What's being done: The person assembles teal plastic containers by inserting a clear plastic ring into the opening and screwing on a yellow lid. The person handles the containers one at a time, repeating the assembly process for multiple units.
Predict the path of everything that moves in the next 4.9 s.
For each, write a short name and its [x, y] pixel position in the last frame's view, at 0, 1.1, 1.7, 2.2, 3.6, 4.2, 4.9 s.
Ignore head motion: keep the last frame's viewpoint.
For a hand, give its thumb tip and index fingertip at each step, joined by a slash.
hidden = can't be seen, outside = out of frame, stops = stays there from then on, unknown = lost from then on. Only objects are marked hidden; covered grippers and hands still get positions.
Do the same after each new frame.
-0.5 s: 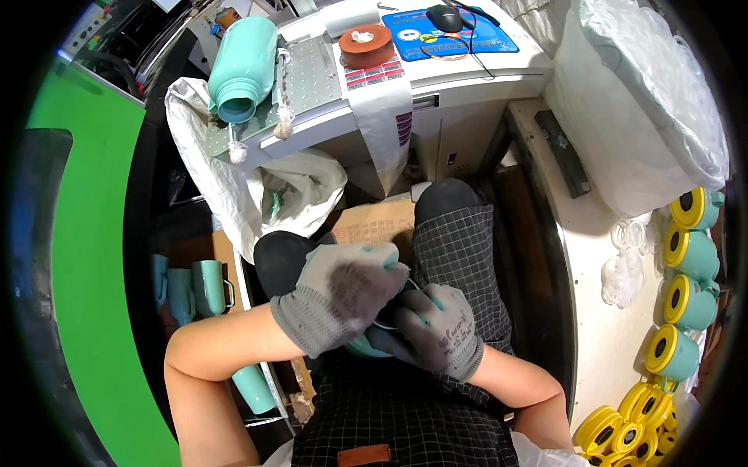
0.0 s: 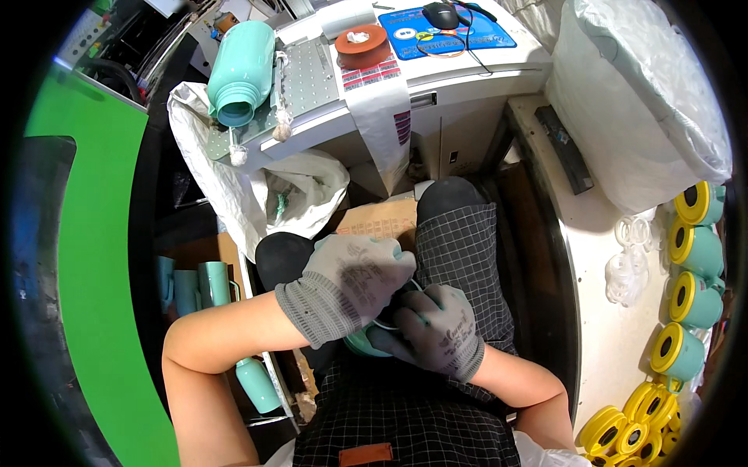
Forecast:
teal plastic container with handle: [370, 336] [401, 302] [401, 302] [404, 300] [399, 307] [395, 278] [372, 286]
white backing strip with red labels: [380, 119] [387, 112] [376, 88] [376, 111] [382, 106] [375, 110] [375, 110]
small red label sticker: hidden hidden hidden hidden hidden [345, 279] [356, 252]
left hand: [381, 289]/[393, 272] [387, 158]/[393, 144] [396, 122]/[389, 114] [389, 237]/[382, 223] [397, 190]/[389, 176] [349, 295]/[342, 285] [293, 271]/[270, 269]
right hand: [378, 338]/[402, 324] [466, 176]/[470, 151] [410, 132]/[402, 122] [501, 207]/[486, 203] [449, 152]/[439, 144] [454, 348]/[478, 283] [451, 331]/[471, 269]

